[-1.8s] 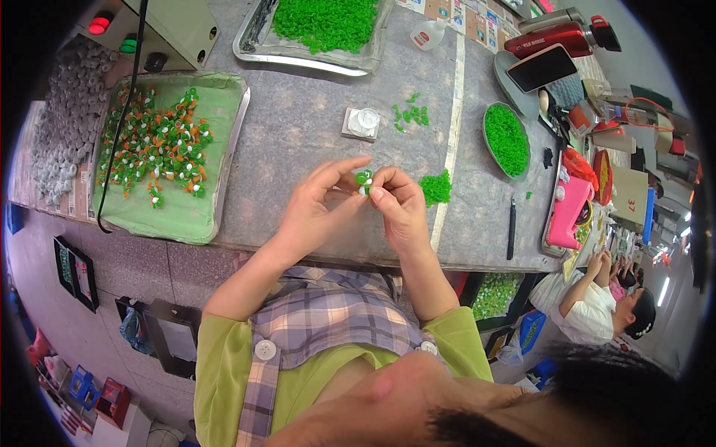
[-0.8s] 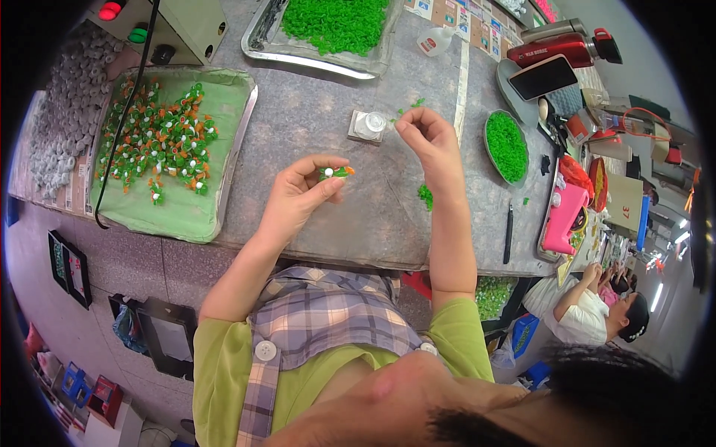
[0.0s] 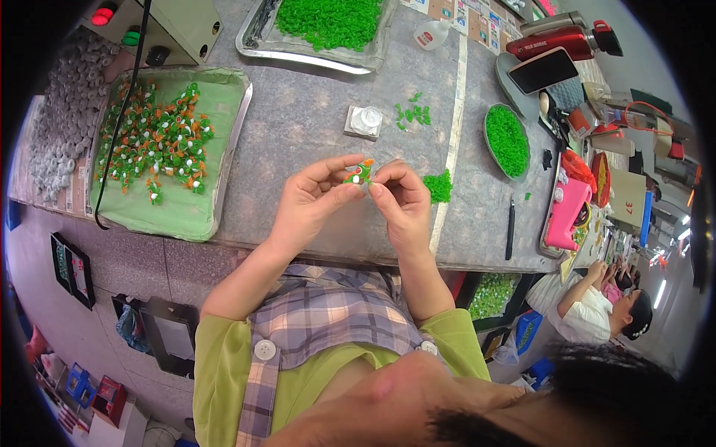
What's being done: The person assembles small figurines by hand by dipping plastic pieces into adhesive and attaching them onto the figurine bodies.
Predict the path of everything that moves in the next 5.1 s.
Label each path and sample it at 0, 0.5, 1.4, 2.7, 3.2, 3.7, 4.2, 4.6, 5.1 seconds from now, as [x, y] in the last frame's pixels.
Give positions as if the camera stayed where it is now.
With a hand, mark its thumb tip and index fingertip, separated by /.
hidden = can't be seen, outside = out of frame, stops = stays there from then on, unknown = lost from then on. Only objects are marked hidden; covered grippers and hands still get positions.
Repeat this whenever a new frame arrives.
small green, white and orange figurine: [360, 174] [363, 173] [371, 177] [367, 179] [348, 175] [354, 167] [362, 176] [353, 174] [333, 162]
tiny green plastic piece: hidden hidden hidden hidden [414, 130] [392, 157] [370, 191] [386, 127] [379, 113]
left hand: [356, 186]/[359, 155] [362, 190]/[364, 154] [366, 192]/[370, 167] [362, 191]/[364, 167] [336, 175]/[347, 162] [348, 183]/[352, 172] [357, 195]/[359, 185] [347, 185]/[351, 170] [335, 170]/[338, 146]
right hand: [372, 187]/[375, 181] [372, 185]/[374, 181] [374, 190]/[380, 187] [377, 187]/[379, 187] [420, 134]/[422, 130] [398, 155]/[402, 150] [378, 192]/[377, 181] [393, 131]/[397, 130] [387, 119]/[393, 117]

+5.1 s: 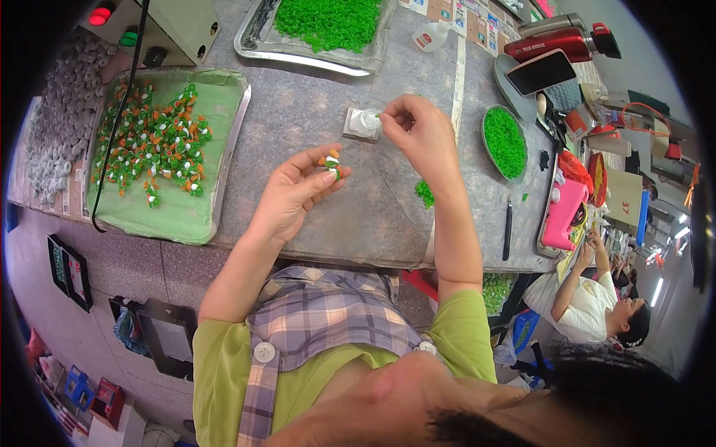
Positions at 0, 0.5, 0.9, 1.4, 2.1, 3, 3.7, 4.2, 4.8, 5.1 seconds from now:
small green, white and orange figurine: [331, 164] [354, 169] [356, 171] [356, 172] [362, 177] [359, 179] hidden hidden hidden hidden
tiny green plastic piece: [377, 115] [362, 178] [362, 176] hidden hidden hidden hidden hidden hidden hidden
left hand: [334, 172]/[336, 148] [351, 184]/[351, 159] [357, 189]/[356, 160] [352, 192]/[351, 162] [360, 195]/[360, 167] [353, 197]/[352, 169] [123, 122]/[117, 111] outside [102, 44]/[104, 31] [166, 151]/[164, 117]
right hand: [386, 121]/[392, 119] [368, 181]/[375, 176] [366, 180]/[374, 176] [366, 181]/[376, 179] [370, 183]/[376, 183] [366, 186]/[371, 186] [373, 172]/[375, 166] [366, 185]/[368, 184] [353, 190]/[354, 188] [346, 194]/[347, 194]

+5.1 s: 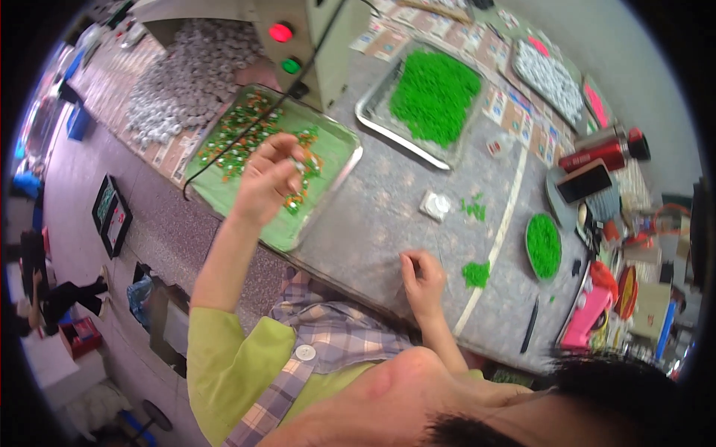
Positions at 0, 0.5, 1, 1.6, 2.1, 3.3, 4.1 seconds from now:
small green, white and orange figurine: [298, 167] [421, 263] [406, 255] [408, 249] [431, 267] hidden [405, 243]
tiny green plastic piece: hidden hidden hidden hidden [436, 259] [424, 259] [445, 202]
left hand: [289, 164]/[294, 138] [414, 262]/[421, 246] [404, 262]/[410, 252] [403, 249]/[412, 244] [425, 264]/[429, 263] [414, 260]/[420, 252] [398, 245]/[408, 235]
right hand: [406, 256]/[406, 256] [433, 261]/[427, 251] [473, 259]/[474, 255] [472, 259]/[477, 259] [440, 258]/[444, 256] [431, 259]/[429, 260] [452, 204]/[451, 208]

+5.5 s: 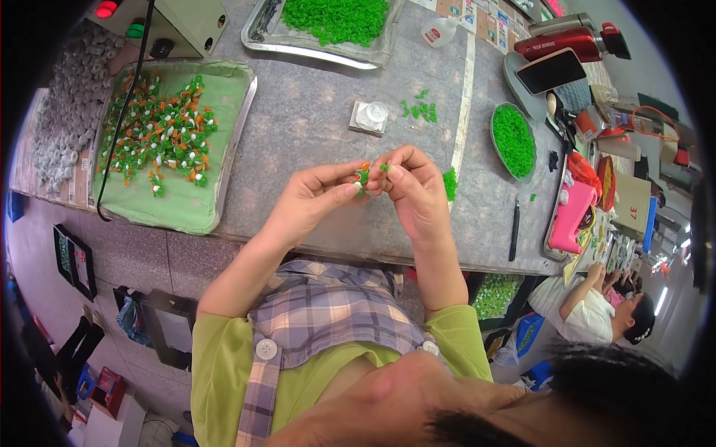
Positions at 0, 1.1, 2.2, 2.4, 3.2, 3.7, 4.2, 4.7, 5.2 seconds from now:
small green, white and orange figurine: [362, 180] [368, 176] [369, 178] [369, 178] [372, 185] [375, 186] [357, 175] [356, 164] [378, 184]
tiny green plastic piece: [384, 168] [374, 182] hidden hidden hidden hidden hidden hidden hidden
left hand: [356, 183]/[365, 161] [367, 192]/[368, 160] [368, 193]/[371, 165] [367, 193]/[371, 166] [370, 198]/[375, 176] [370, 199]/[376, 174] [350, 181]/[360, 163] [350, 177]/[354, 164] [369, 179]/[375, 171]
right hand: [396, 167]/[393, 167] [381, 182]/[380, 180] [378, 185]/[381, 182] [376, 187]/[381, 184] [377, 197]/[382, 194] [378, 197]/[382, 193] [429, 154]/[429, 153] [435, 121]/[438, 119] [387, 179]/[393, 172]

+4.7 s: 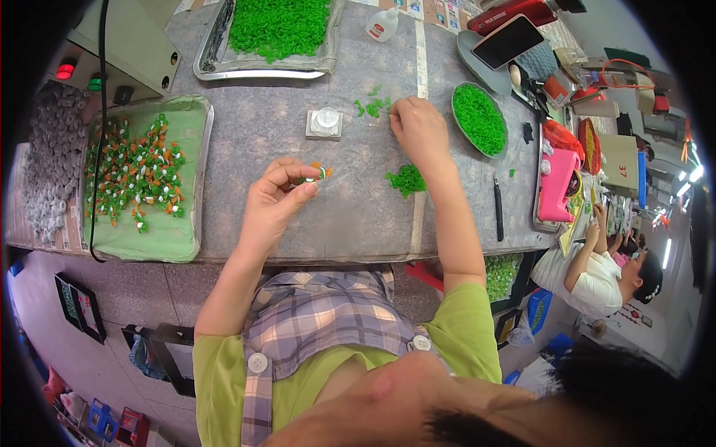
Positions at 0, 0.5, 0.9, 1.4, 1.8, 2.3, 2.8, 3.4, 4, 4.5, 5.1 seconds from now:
small green, white and orange figurine: [318, 172] [342, 188] [336, 187] [328, 186] [324, 187] [305, 173] [317, 176] [326, 180] [326, 183] [329, 185] [333, 184]
tiny green plastic piece: hidden [342, 178] [338, 186] [335, 195] [353, 145] [337, 114] [331, 181] [332, 186] hidden hidden hidden
left hand: [314, 186]/[316, 173] [332, 185]/[338, 176] [333, 196]/[336, 195] [327, 202]/[326, 194] [322, 195]/[319, 168] [303, 185]/[303, 166] [315, 190]/[314, 165] [326, 196]/[318, 176] [324, 198]/[319, 175] [327, 200]/[326, 176] [331, 198]/[331, 177]
right hand: [396, 116]/[399, 113] [350, 181]/[354, 174] [346, 196]/[343, 190] [342, 197]/[346, 192] [355, 146]/[359, 145] [348, 117]/[352, 112] [339, 182]/[344, 176] [334, 189]/[342, 183] [339, 188]/[346, 183] [340, 192]/[347, 185] [341, 193]/[345, 188]

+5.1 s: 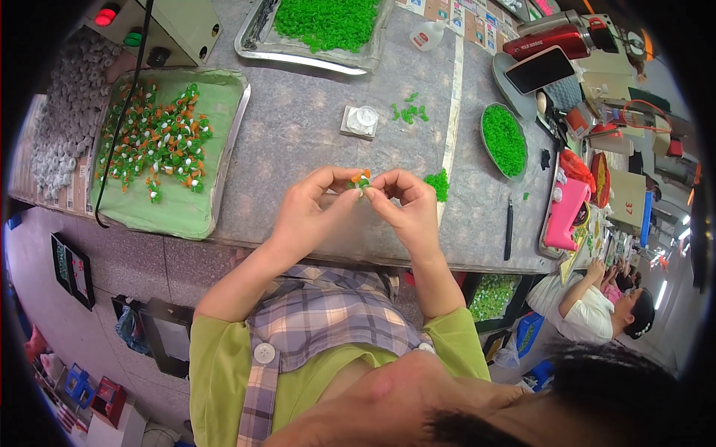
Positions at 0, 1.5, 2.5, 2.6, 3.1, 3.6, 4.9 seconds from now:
small green, white and orange figurine: [361, 182] [365, 191] [368, 193] [370, 193] [373, 193] [359, 184] hidden
left hand: [357, 195]/[360, 175] [356, 195]/[366, 183] [364, 199]/[371, 185] [365, 200]/[373, 185] [368, 209]/[375, 179] [350, 190]/[359, 170] [140, 15]/[135, 9]
right hand: [368, 192]/[372, 187] [368, 203]/[376, 202] [372, 206]/[380, 201] [374, 206]/[383, 200] [380, 202]/[388, 194] [373, 192]/[379, 183] [323, 201]/[326, 198]

